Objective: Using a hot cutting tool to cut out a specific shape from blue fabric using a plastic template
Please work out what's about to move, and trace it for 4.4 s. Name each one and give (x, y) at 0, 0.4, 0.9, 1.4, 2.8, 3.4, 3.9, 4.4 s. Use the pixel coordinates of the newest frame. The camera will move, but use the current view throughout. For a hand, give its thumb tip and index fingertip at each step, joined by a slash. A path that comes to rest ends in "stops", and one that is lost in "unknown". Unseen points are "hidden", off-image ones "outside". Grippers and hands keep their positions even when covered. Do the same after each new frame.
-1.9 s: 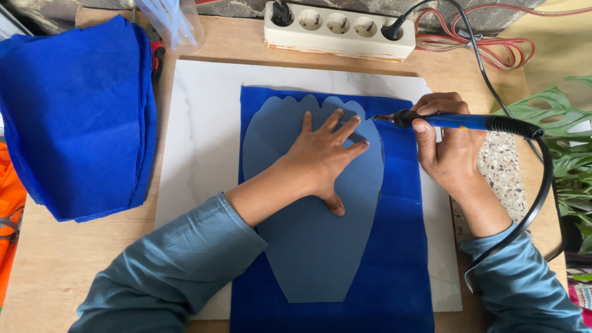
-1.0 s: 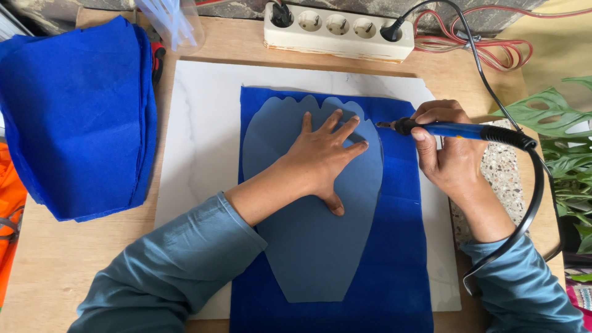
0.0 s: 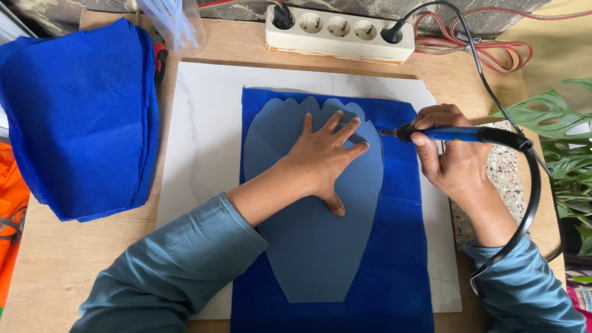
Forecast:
blue and black soldering iron: (451, 134) (445, 133) (445, 130) (441, 129) (428, 87) (433, 83) (438, 83) (442, 86)
right hand: (416, 135)/(421, 123) (413, 132)/(416, 121) (412, 127)/(417, 115) (407, 128)/(412, 116) (391, 91)/(399, 85) (396, 84)/(402, 80) (403, 83)/(408, 80) (408, 91)/(408, 86)

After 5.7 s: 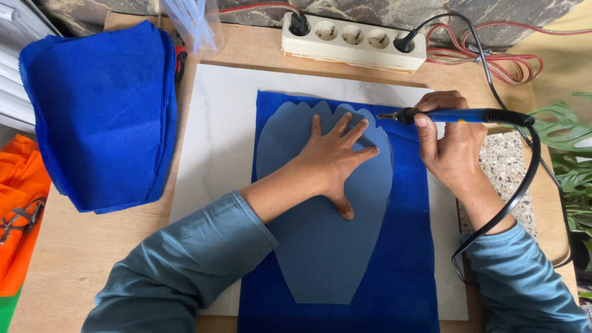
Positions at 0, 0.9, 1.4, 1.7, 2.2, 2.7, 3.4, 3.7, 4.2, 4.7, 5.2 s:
blue and black soldering iron: (453, 116) (453, 127) (459, 115) (473, 104) (448, 100) (446, 98) (458, 98) (460, 104) (460, 113) (461, 116) (465, 110)
right hand: (422, 115)/(427, 108) (420, 125)/(426, 117) (425, 117)/(430, 110) (435, 107)/(433, 100) (416, 101)/(416, 96) (415, 100)/(414, 95) (425, 99)/(424, 96) (426, 105)/(426, 102) (427, 114)/(432, 108) (427, 119)/(430, 112) (431, 114)/(434, 107)

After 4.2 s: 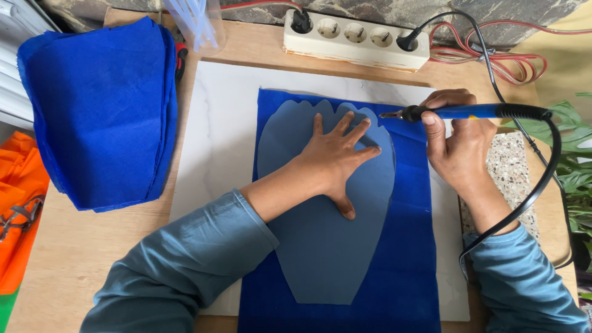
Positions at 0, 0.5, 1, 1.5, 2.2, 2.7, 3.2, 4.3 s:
blue and black soldering iron: (463, 112) (465, 115) (468, 109) (488, 70) (427, 73) (420, 77) (421, 73) (430, 68)
right hand: (431, 113)/(435, 106) (430, 118)/(434, 111) (434, 113)/(437, 106) (451, 72)/(449, 69) (391, 83)/(394, 79) (387, 85)/(391, 81) (386, 83)/(390, 79) (396, 76)/(400, 73)

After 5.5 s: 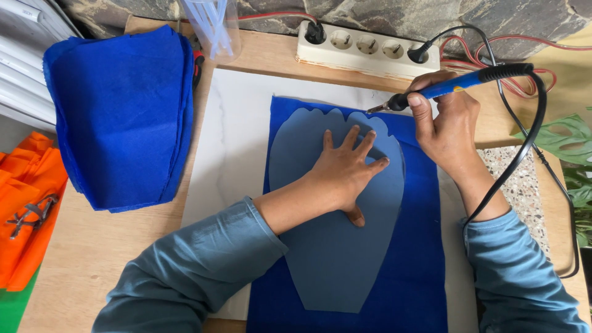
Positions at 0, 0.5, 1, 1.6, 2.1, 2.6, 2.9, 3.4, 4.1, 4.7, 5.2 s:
blue and black soldering iron: (448, 87) (446, 90) (450, 88) (439, 90) (432, 90) (425, 91) (423, 92) (421, 94) (426, 87) (434, 85) (441, 84)
right hand: (411, 92)/(416, 88) (409, 97)/(415, 90) (411, 95)/(418, 89) (404, 96)/(410, 90) (397, 96)/(405, 89) (392, 97)/(399, 91) (388, 100)/(395, 92) (385, 102)/(391, 93) (392, 94)/(398, 88) (399, 92)/(405, 86) (404, 91)/(411, 87)

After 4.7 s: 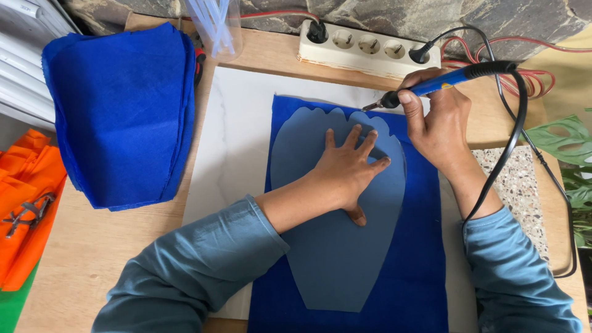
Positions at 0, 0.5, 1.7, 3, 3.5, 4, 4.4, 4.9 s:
blue and black soldering iron: (437, 84) (444, 83) (453, 78) (444, 93) (421, 107) (414, 107) (411, 107) (408, 110)
left hand: (357, 227)/(388, 162) (357, 226)/(388, 162) (364, 227)/(390, 159) (362, 225)/(373, 154) (363, 223)/(363, 152) stops
right hand: (402, 91)/(408, 85) (407, 90)/(414, 86) (420, 87)/(422, 84) (409, 92)/(416, 90) (387, 108)/(398, 107) (382, 110)/(394, 109) (379, 111)/(392, 110) (376, 113)/(388, 114)

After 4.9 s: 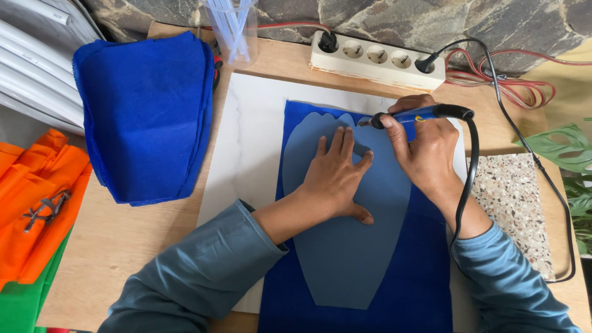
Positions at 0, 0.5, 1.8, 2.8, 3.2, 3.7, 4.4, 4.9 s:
blue and black soldering iron: (414, 116) (415, 115) (411, 108) (399, 97) (393, 96) (387, 97) (382, 102) (384, 101)
right hand: (384, 118)/(396, 119) (385, 118)/(398, 118) (379, 114)/(393, 112) (369, 103)/(382, 99) (365, 102)/(376, 98) (359, 101)/(370, 96) (355, 105)/(365, 102) (356, 104)/(366, 102)

